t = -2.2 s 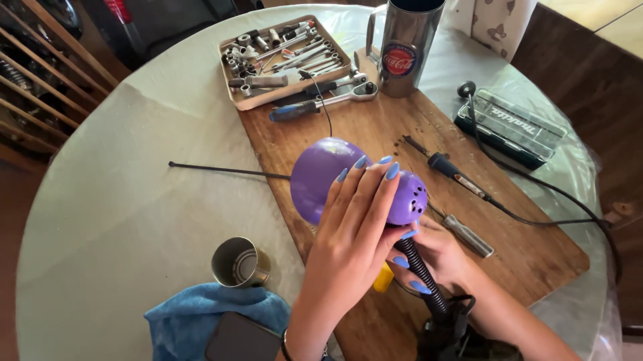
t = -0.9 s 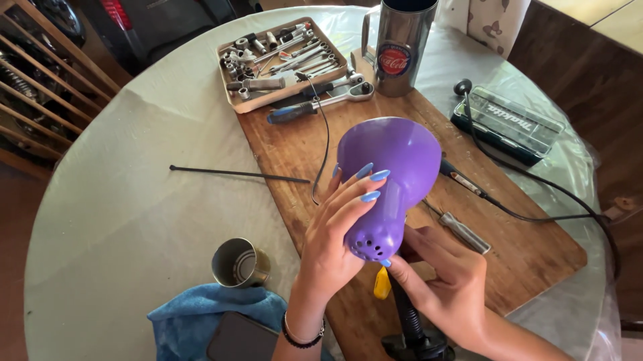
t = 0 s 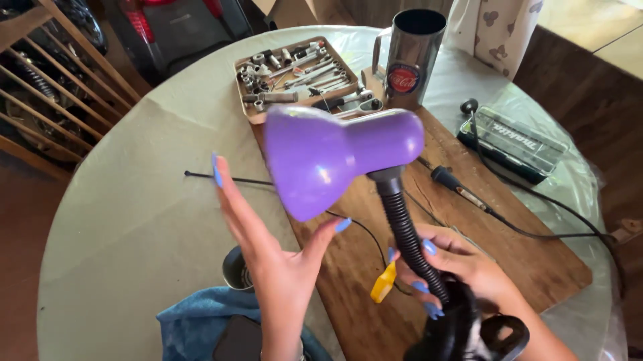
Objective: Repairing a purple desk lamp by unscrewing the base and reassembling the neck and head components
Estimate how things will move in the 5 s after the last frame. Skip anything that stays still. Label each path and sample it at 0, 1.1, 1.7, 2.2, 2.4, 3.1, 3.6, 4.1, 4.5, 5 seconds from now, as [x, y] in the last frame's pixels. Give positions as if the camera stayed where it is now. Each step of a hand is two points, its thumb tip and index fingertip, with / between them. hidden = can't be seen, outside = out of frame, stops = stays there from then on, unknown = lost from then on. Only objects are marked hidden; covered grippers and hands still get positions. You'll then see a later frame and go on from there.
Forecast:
purple desk lamp with black gooseneck and clamp: [382, 180] [351, 193] [393, 215] [399, 231] [407, 233] [409, 230] [409, 225] [396, 229] [371, 235] [353, 266]
left hand: [342, 219]/[220, 174] [260, 167]/[168, 68] [338, 177]/[316, 152] [351, 198]/[333, 174] [377, 196]/[320, 180] [382, 178]/[356, 172] [379, 189]/[353, 177] [352, 192]/[335, 182] [305, 193]/[322, 184] [291, 211]/[349, 170]
right hand: [424, 252]/[395, 260] [564, 198]/[495, 183] [481, 189]/[439, 171] [471, 181]/[440, 168] [428, 209]/[411, 169] [413, 232]/[407, 168] [408, 213]/[424, 163] [451, 181]/[438, 166] [406, 224]/[378, 200] [395, 259]/[363, 222]

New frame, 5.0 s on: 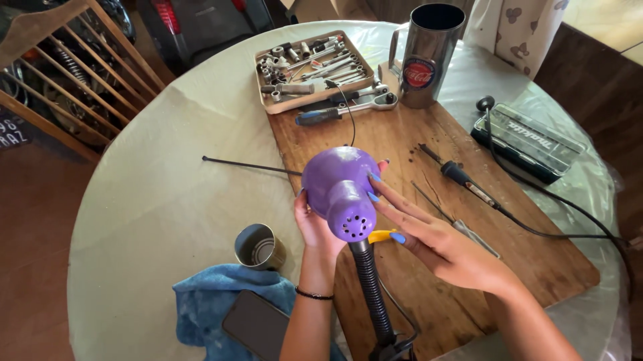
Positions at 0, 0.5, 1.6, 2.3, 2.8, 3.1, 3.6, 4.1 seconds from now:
purple desk lamp with black gooseneck and clamp: [360, 246] [398, 221] [378, 207] [382, 211] [380, 215] [385, 218] [391, 218] [391, 210]
left hand: [303, 192]/[361, 157] [360, 179]/[333, 164] [327, 174]/[300, 180] [321, 174]/[327, 172] [330, 174]/[319, 171] [343, 167]/[318, 175] [396, 226]/[384, 231] [396, 225]/[403, 226]
right hand: [400, 241]/[371, 203] [454, 159]/[436, 208] [463, 313]/[431, 244] [455, 326]/[429, 263] [448, 325]/[424, 268] [448, 327]/[425, 263] [448, 325]/[428, 261] [438, 323]/[426, 259]

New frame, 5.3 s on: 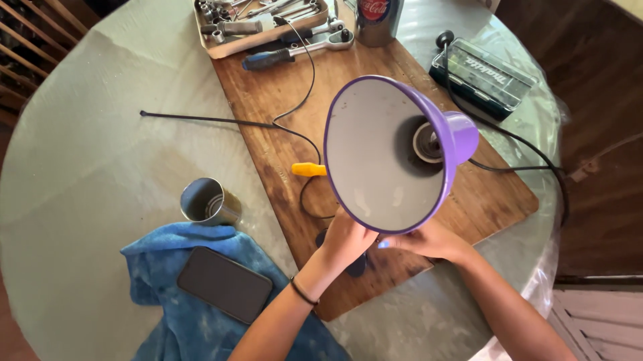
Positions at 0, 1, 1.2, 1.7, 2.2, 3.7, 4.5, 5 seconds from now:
purple desk lamp with black gooseneck and clamp: [397, 160] [388, 175] [384, 173] [386, 171] [381, 167] [380, 165] [331, 155] [320, 146]
left hand: [374, 211]/[370, 194] [359, 224]/[349, 238] [361, 222]/[352, 234] [364, 218]/[356, 224] [364, 214]/[358, 215] [365, 208]/[363, 192] [351, 199]/[353, 174] [346, 195]/[348, 169]
right hand: [384, 247]/[377, 229] [377, 218]/[382, 213] [380, 214]/[384, 207] [382, 215]/[385, 209] [377, 216]/[380, 209] [392, 224]/[391, 216] [375, 230]/[371, 224] [372, 225]/[369, 217]

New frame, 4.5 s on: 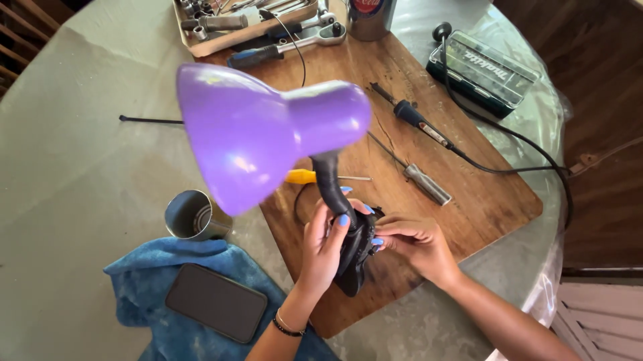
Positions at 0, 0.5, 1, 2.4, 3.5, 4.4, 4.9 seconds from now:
purple desk lamp with black gooseneck and clamp: [323, 163] [311, 154] [282, 151] [225, 114] [313, 123] [319, 119] [313, 88]
screwdriver with clear gray handle: [414, 174] [414, 174] [414, 174] [409, 173] [511, 269] [315, 245] [233, 202]
left hand: [346, 213]/[347, 185] [340, 209]/[342, 179] [316, 200]/[326, 177] [239, 160]/[269, 127] [320, 171]/[349, 150] [328, 167]/[350, 145] [335, 184]/[338, 166]
right hand: [372, 243]/[368, 236] [369, 238]/[365, 230] [380, 236]/[379, 222] [409, 187]/[421, 176] [569, 304]/[516, 246] [304, 254]/[325, 217] [239, 205]/[270, 143]

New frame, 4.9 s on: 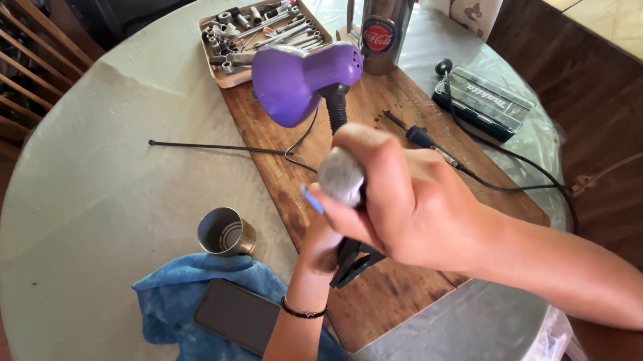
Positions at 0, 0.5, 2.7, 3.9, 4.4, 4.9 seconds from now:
purple desk lamp with black gooseneck and clamp: [337, 112] [338, 134] [342, 157] [380, 172] [387, 172] [376, 174]
screwdriver with clear gray handle: [343, 178] [424, 142] [512, 257] [399, 228] stops
left hand: [358, 197]/[358, 181] [356, 179]/[368, 167] [349, 226]/[382, 207] [366, 272]/[397, 251] [378, 276]/[408, 254] [368, 274]/[400, 251]
right hand: [315, 196]/[343, 145] [402, 125]/[436, 87] [530, 255]/[493, 239] [445, 347]/[418, 285] [437, 357]/[425, 285] [420, 359]/[406, 301]

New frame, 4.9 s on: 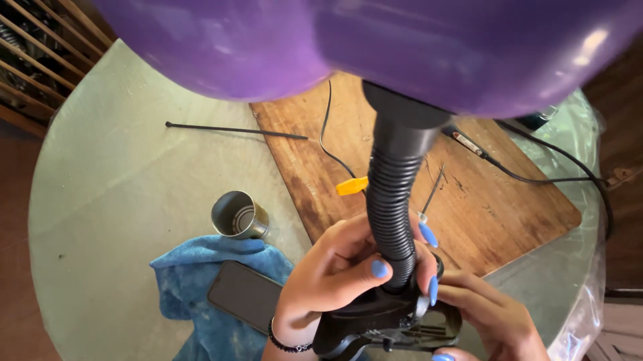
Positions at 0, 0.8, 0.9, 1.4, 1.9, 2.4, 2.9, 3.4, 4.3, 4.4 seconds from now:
purple desk lamp with black gooseneck and clamp: [399, 160] [341, 148] [334, 144] [319, 140] [318, 137] [331, 137] [334, 140] [321, 144] [326, 147] [326, 146]
left hand: [388, 267]/[423, 243] [358, 237]/[390, 212] [351, 229]/[385, 205] [337, 209]/[365, 188] [335, 214]/[364, 194] [348, 214]/[377, 190] [349, 206]/[378, 184] [337, 218]/[368, 202] [344, 226]/[371, 206] [341, 216]/[370, 201]
right hand: [437, 354]/[424, 293] outside/[441, 276] outside/[448, 276] [456, 335]/[433, 268] [447, 322]/[399, 258] [391, 270]/[384, 254] [390, 270]/[397, 254] [398, 274]/[395, 261] [420, 360]/[397, 262] [407, 351]/[392, 264]

